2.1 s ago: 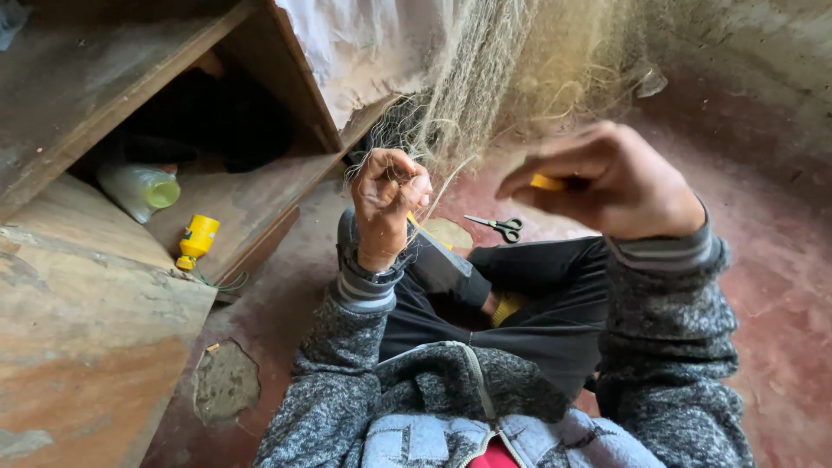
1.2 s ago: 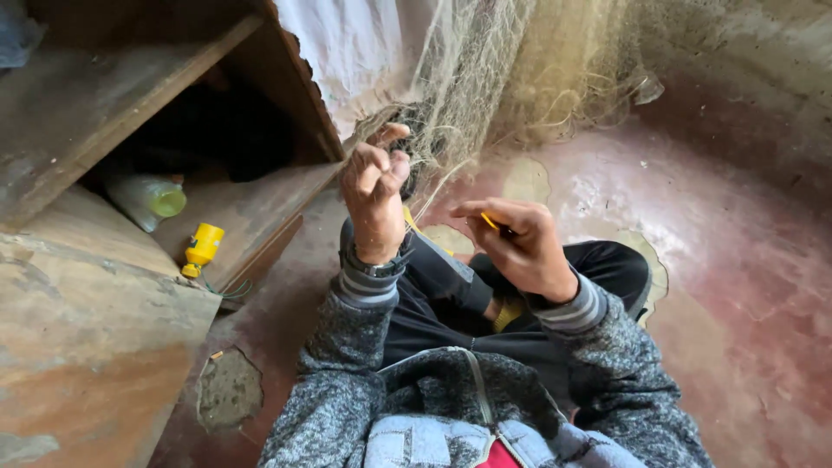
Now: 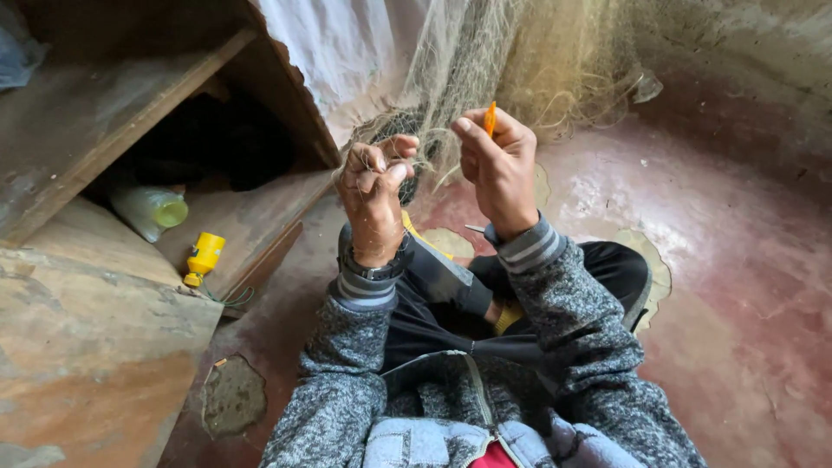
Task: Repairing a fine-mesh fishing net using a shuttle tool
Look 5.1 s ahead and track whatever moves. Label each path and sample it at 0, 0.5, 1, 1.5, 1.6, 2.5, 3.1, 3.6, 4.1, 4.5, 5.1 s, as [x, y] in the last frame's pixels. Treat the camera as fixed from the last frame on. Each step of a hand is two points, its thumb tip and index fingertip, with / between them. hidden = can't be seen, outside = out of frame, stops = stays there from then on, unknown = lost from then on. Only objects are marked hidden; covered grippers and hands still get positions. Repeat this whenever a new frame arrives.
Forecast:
orange netting shuttle: [490, 121] [497, 128] [497, 132] [498, 140] [502, 144] [484, 259] [497, 242] [550, 104] [635, 207] [521, 160] [450, 131]
pale fine-mesh fishing net: [455, 78] [460, 66] [467, 60] [473, 64] [474, 63] [471, 76] [475, 76] [464, 66] [481, 61] [482, 65] [473, 58]
left hand: [402, 166]/[380, 173] [405, 158]/[390, 161] [403, 147]/[397, 153] [402, 172]/[405, 167] [400, 178]/[405, 170] [435, 176]/[422, 172] [441, 160]/[439, 150] [405, 146]/[407, 148] [430, 147]/[430, 143] [402, 150]/[403, 147] [398, 143]/[400, 139]
right hand: [460, 121]/[457, 128] [472, 126]/[468, 134] [472, 129]/[469, 138] [475, 138]/[469, 142] [483, 139]/[473, 137] [460, 245]/[448, 233] [485, 244]/[461, 221] [563, 107]/[543, 76] [642, 217]/[579, 170] [516, 104]/[493, 102] [453, 131]/[441, 125]

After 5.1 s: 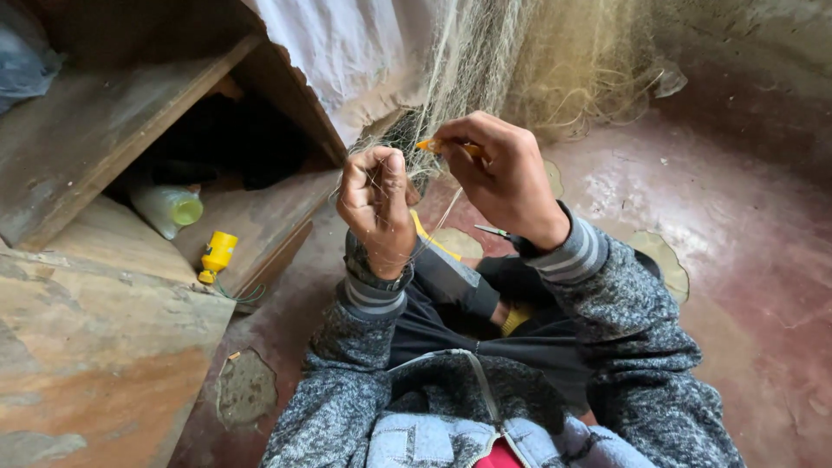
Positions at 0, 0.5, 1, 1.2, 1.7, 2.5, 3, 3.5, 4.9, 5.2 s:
orange netting shuttle: [445, 146] [447, 149] [438, 148] [433, 150] [420, 157] [712, 154] [601, 166] [467, 140] [542, 40] [548, 86]
pale fine-mesh fishing net: [468, 72] [468, 72] [469, 74] [468, 74] [474, 64] [465, 85] [449, 89] [443, 77] [440, 90] [444, 90]
left hand: [392, 158]/[395, 154] [396, 165]/[399, 162] [399, 167]/[402, 165] [392, 164]/[402, 164] [412, 156]/[416, 160] [390, 183]/[406, 179] [385, 199]/[395, 190] [383, 197]/[396, 175] [395, 206]/[404, 190] [391, 203]/[401, 188]
right hand: [447, 146]/[435, 140] [450, 152]/[439, 140] [439, 149]/[427, 137] [434, 152]/[421, 141] [442, 146]/[424, 111] [690, 146]/[699, 142] [605, 176]/[609, 163] [438, 145]/[441, 146] [516, 38]/[513, 53] [512, 101]/[505, 110]

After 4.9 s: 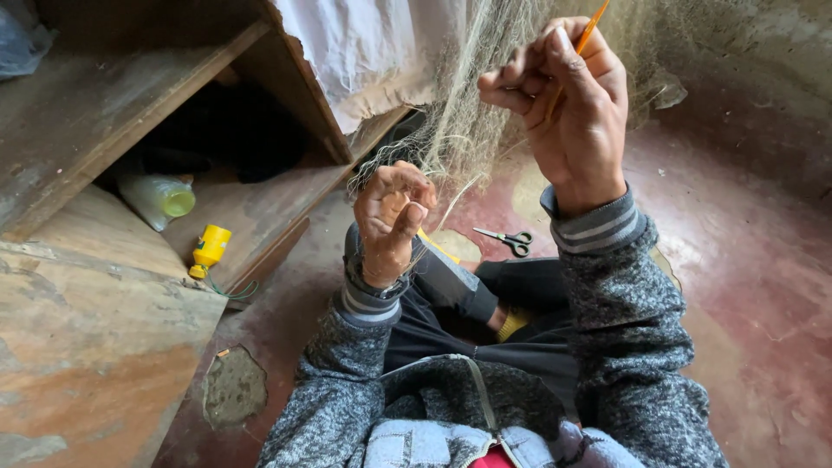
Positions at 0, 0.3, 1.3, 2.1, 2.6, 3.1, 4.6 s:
orange netting shuttle: [581, 43] [584, 90] [484, 145] [486, 224] [553, 139] [529, 149] [572, 193]
pale fine-mesh fishing net: [471, 88] [475, 89] [487, 80] [487, 89] [493, 78] [487, 68] [501, 93]
left hand: [419, 207]/[425, 190] [415, 203]/[422, 188] [421, 212]/[425, 189] [414, 215]/[424, 196] [394, 187]/[421, 174] [393, 165]/[409, 141] [396, 213]/[458, 187]
right hand: [554, 39]/[548, 55] [545, 104]/[537, 112] [461, 149]/[459, 141] [456, 210]/[452, 216] [535, 142]/[514, 113] [505, 149]/[498, 160] [556, 186]/[523, 181]

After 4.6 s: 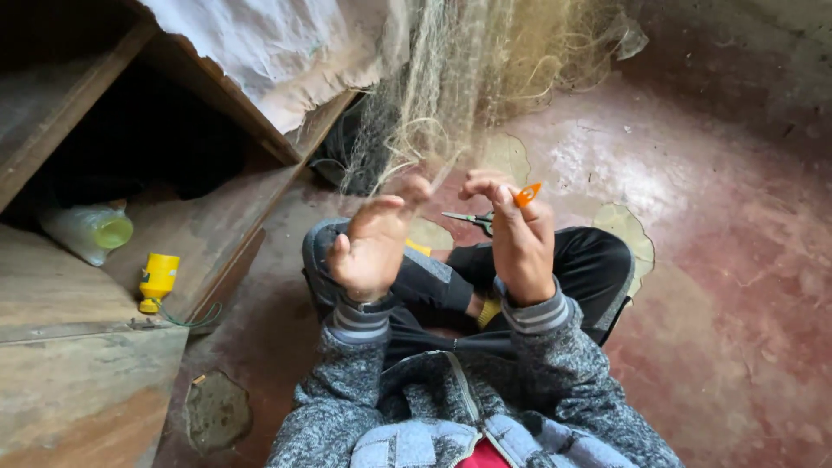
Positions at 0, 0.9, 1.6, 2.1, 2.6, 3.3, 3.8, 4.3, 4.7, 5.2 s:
orange netting shuttle: [525, 196] [548, 197] [534, 204] [536, 205] [537, 211] [528, 214] [524, 215] [639, 215] [459, 204] [437, 170]
pale fine-mesh fishing net: [432, 88] [446, 73] [441, 72] [436, 73] [428, 84] [434, 85] [428, 86] [426, 90] [418, 91] [418, 85]
left hand: [334, 243]/[399, 203] [354, 170]/[421, 176] [324, 176]/[389, 192] [325, 190]/[400, 219] [320, 204]/[388, 219] [317, 200]/[386, 205] [302, 206]/[368, 209] [304, 196]/[374, 204] [307, 196]/[368, 206] [305, 193]/[363, 210]
right hand: [506, 191]/[470, 187] [526, 192]/[497, 194] [515, 197]/[483, 194] [516, 198]/[484, 194] [518, 204]/[486, 199] [507, 206]/[478, 196] [503, 208]/[474, 200] [615, 215]/[574, 195] [474, 208]/[463, 196] [453, 169]/[438, 165]

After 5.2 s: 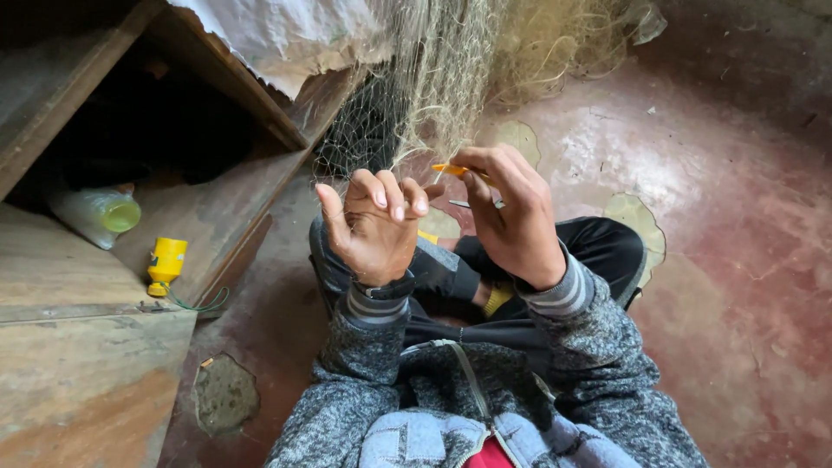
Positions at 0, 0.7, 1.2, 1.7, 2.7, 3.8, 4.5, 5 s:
orange netting shuttle: [454, 170] [460, 179] [453, 183] [418, 221] hidden hidden hidden [411, 180]
pale fine-mesh fishing net: [435, 81] [438, 83] [437, 85] [427, 86] [432, 104] [430, 98] [443, 53] [424, 88]
left hand: [317, 191]/[376, 209] [302, 207]/[380, 216] [308, 208]/[380, 218] [407, 209]/[404, 179] [401, 211]/[405, 203] [363, 195]/[380, 207] [419, 194]/[420, 176] [373, 181]/[388, 191]
right hand: [470, 169]/[455, 165] [468, 181]/[456, 171] [459, 184]/[447, 174] [415, 244]/[400, 238] outside unknown

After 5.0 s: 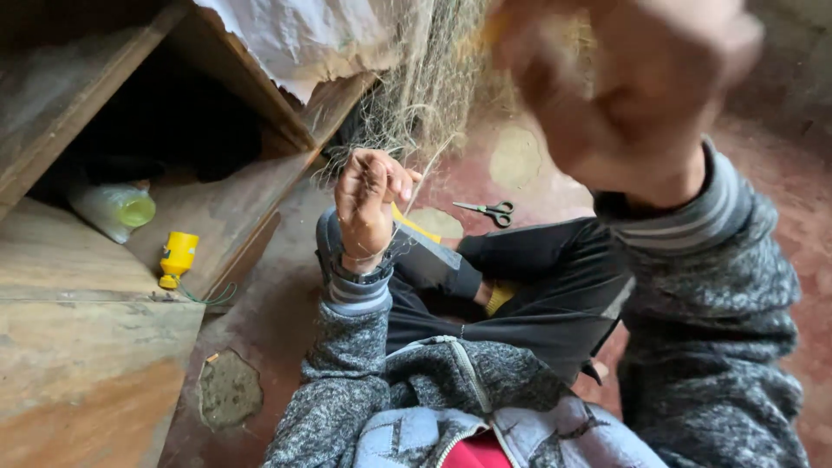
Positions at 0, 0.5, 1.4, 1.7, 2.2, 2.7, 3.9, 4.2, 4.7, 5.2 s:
orange netting shuttle: [411, 150] [446, 137] [443, 136] [424, 144] [417, 148] [427, 158] [530, 317] [622, 256] [458, 211] [488, 204]
pale fine-mesh fishing net: [426, 81] [435, 75] [439, 75] [442, 73] [438, 74] [430, 72] [419, 83] [420, 87] stops
left hand: [378, 166]/[392, 177] [390, 164]/[403, 176] [379, 156]/[393, 162] [384, 157]/[394, 161] [385, 159]/[397, 165] [379, 160]/[389, 164] [350, 192]/[366, 178] [354, 197]/[368, 180] [353, 200]/[366, 179] [355, 209]/[371, 186]

